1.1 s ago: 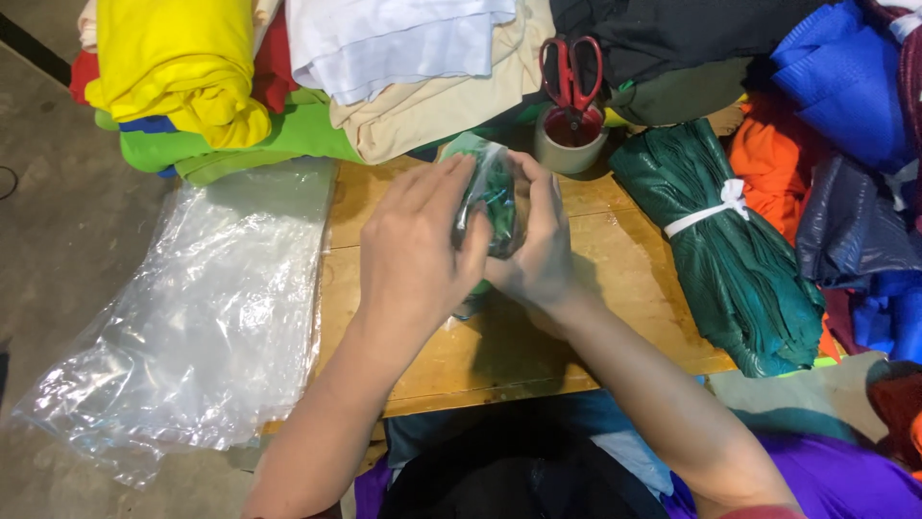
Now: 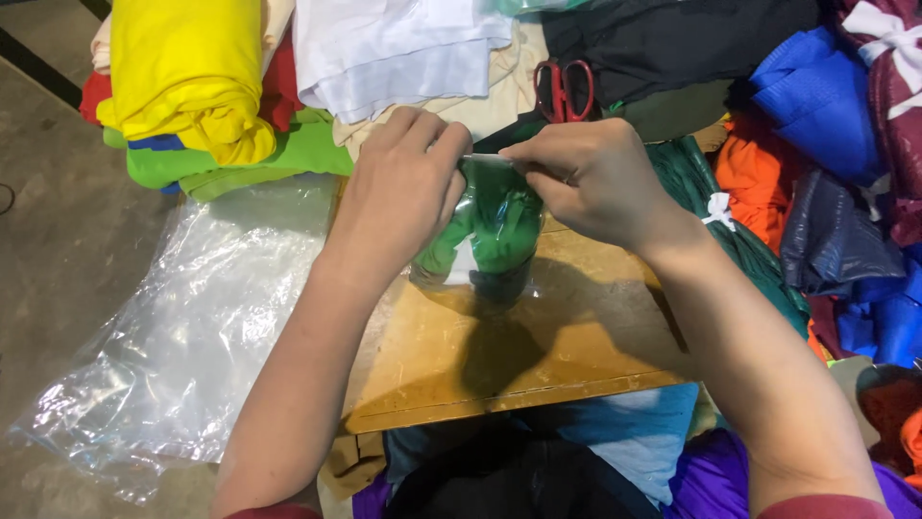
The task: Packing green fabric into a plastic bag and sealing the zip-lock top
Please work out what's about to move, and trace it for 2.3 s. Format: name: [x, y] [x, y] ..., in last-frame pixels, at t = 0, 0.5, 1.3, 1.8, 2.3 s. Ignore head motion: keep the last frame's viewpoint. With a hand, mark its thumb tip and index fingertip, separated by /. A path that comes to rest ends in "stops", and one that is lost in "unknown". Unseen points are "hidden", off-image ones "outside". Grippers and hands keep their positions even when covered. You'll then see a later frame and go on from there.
clear zip-lock bag with green fabric: [483, 231] [527, 274] [528, 251] stops
left hand: [449, 165]/[455, 153] [463, 209]/[502, 191] [488, 194]/[500, 189] [488, 208]/[507, 192] [478, 208]/[501, 196]
right hand: [526, 166]/[500, 156] [568, 198]/[552, 194] [569, 198]/[544, 180] [566, 217]/[538, 201] [585, 253]/[557, 211]

